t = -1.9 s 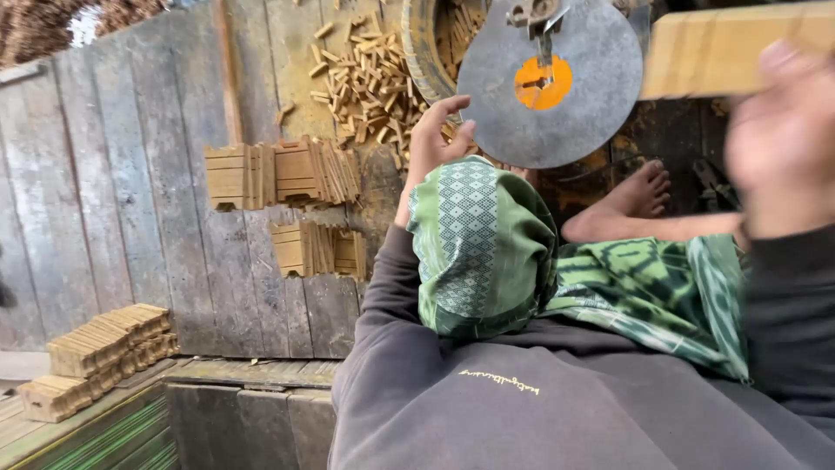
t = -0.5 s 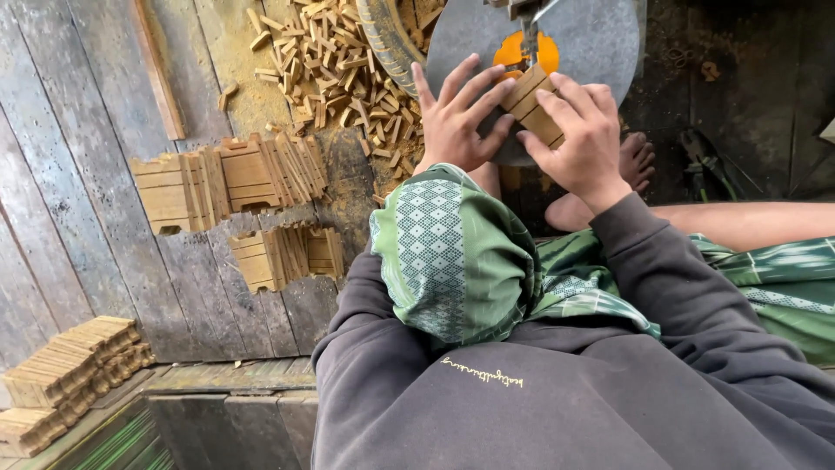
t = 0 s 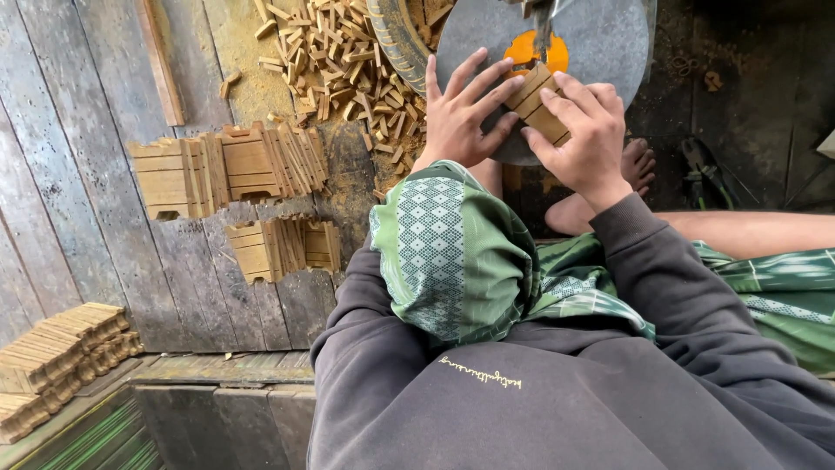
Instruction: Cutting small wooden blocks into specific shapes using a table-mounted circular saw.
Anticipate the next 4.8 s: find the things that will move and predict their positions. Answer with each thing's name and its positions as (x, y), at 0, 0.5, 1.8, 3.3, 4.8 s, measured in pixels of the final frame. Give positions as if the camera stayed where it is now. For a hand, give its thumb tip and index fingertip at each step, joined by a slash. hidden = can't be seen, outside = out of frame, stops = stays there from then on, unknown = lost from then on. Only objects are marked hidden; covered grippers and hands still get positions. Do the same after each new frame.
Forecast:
grooved wooden block: (543, 104) (540, 104) (541, 98) (549, 78) (546, 66)
left hand: (518, 113)/(522, 77) (516, 112)/(521, 79) (519, 108)/(519, 74) (537, 107)/(529, 52) (536, 97)/(527, 42)
right hand: (527, 127)/(545, 95) (525, 126)/(543, 96) (528, 119)/(542, 90) (543, 101)/(552, 72) (545, 85)/(548, 60)

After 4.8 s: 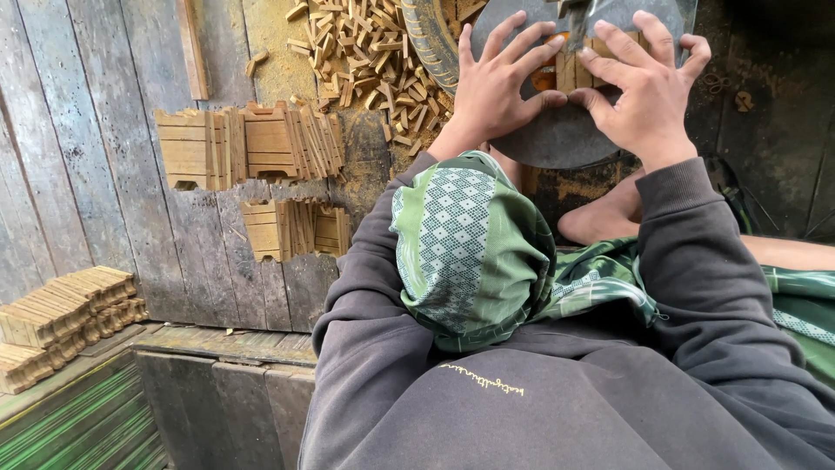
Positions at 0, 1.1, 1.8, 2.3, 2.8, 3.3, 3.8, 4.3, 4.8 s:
grooved wooden block: (579, 65) (579, 59) (582, 52) (586, 41) (584, 34) (560, 32) (556, 23) (617, 91) (581, 109)
left hand: (566, 97)/(563, 40) (566, 88)/(562, 31) (564, 82)/(561, 27) (566, 84)/(551, 32) (552, 70)/(536, 48) (553, 71)/(524, 64) (550, 56)/(527, 47) (495, 58)/(510, 38) (550, 105)/(554, 81)
right hand: (576, 86)/(582, 60) (579, 78)/(585, 55) (578, 75)/(587, 53) (583, 62)/(589, 48) (582, 55)/(590, 29) (590, 46)/(594, 33) (600, 21)/(603, 31) (647, 101)/(630, 92) (572, 136)/(588, 97)

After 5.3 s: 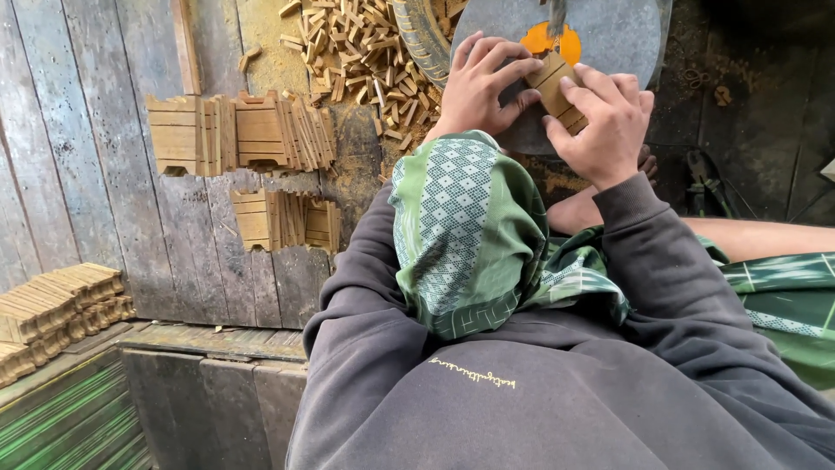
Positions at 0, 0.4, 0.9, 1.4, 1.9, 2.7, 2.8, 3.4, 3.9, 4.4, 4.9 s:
grooved wooden block: (558, 91) (553, 92) (546, 92) (547, 90) (551, 88) (557, 81) (559, 78) (563, 59) (561, 52) stops
left hand: (543, 90)/(540, 64) (536, 89)/(538, 64) (529, 88)/(530, 65) (531, 88)/(531, 64) (521, 82)/(532, 65) (528, 76)/(533, 59) (530, 78)/(532, 60) (545, 80)/(539, 46) (547, 75)/(540, 36) (548, 70)/(540, 32) (548, 68)/(540, 30)
right hand: (549, 120)/(564, 85) (542, 118)/(558, 87) (530, 118)/(548, 90) (530, 115)/(550, 87) (538, 113)/(553, 85) (548, 103)/(557, 75) (537, 103)/(558, 69) (562, 77)/(555, 55) (556, 71)/(557, 50) (559, 66)/(558, 47) (559, 62)/(559, 48)

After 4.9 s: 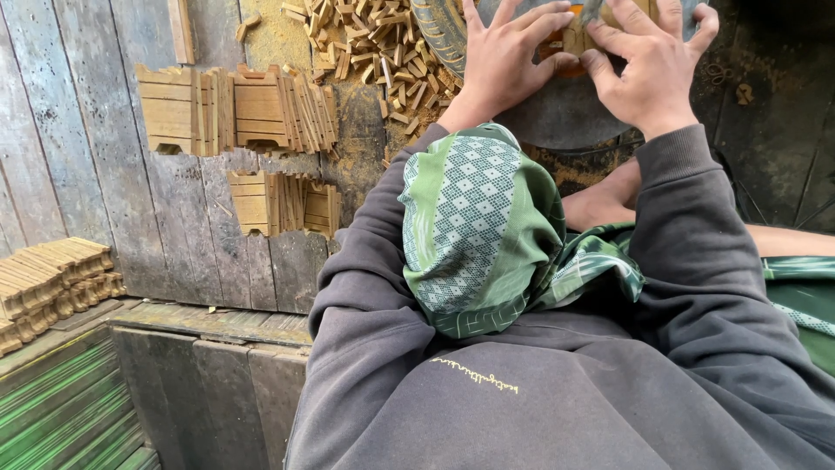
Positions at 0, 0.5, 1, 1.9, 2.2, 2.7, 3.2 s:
grooved wooden block: (594, 31) (595, 20) (586, 20) (575, 13) (574, 15) (597, 7) (639, 75)
left hand: (575, 54)/(570, 12) (558, 46)/(556, 35) (566, 45)/(549, 44) (566, 42)/(555, 21) (564, 42)/(557, 5) (552, 42)/(551, 37) (538, 47)/(529, 23)
right hand: (587, 48)/(588, 32) (595, 33)/(598, 23) (594, 25)/(605, 5) (596, 12)/(601, 6) (600, 12)/(603, 12) outside (607, 100)/(654, 90)

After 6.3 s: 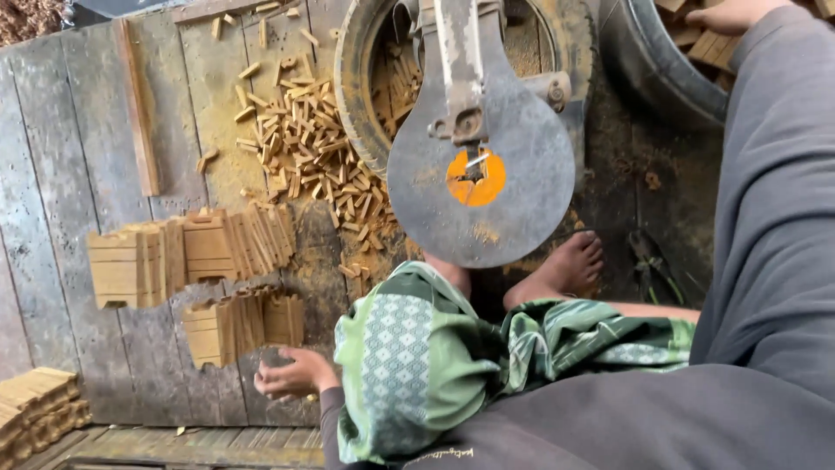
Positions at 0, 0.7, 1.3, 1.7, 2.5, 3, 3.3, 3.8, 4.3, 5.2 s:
grooved wooden block: hidden outside (570, 256) (521, 251) (477, 222) (473, 214) (474, 211) (475, 207) (478, 204) (482, 199)
left hand: (274, 352)/(263, 364) (343, 332)/(332, 330) (393, 228)/(396, 222) (470, 244)/(457, 211) (461, 226)/(456, 199) (461, 223)/(453, 190) (464, 216)/(454, 188) (466, 214)/(457, 184) (467, 211)/(458, 182) (456, 205)/(461, 185)
right hand: (686, 15)/outside outside/(774, 18) (587, 233)/(577, 218) (492, 219)/(491, 209) (467, 245)/(482, 216) (465, 235)/(477, 210) (467, 232)/(477, 209) (468, 229)/(481, 206) (472, 226)/(481, 206) (480, 225)/(484, 200)

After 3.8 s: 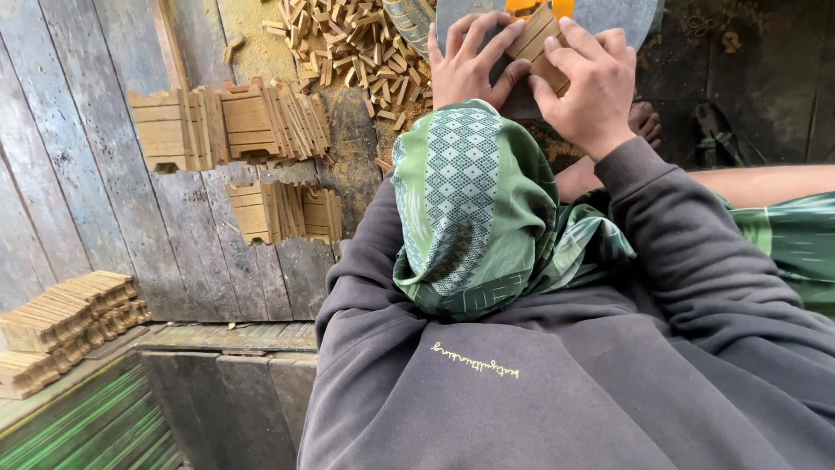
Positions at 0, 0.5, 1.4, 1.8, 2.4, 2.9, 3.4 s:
grooved wooden block: (541, 50) (544, 46) (550, 39) (553, 36) (558, 24) (555, 21) (557, 18)
left hand: (529, 62)/(521, 22) (529, 61)/(521, 22) (519, 50)/(525, 26) (520, 51)/(524, 27) (534, 55)/outside (540, 51)/(524, 1) (540, 48)/outside
right hand: (532, 78)/(549, 46) (536, 74)/(550, 46) (545, 74)/(553, 40) (549, 72)/(555, 40) (559, 57)/(563, 24) (551, 42)/(565, 11) (554, 38)/(566, 8)

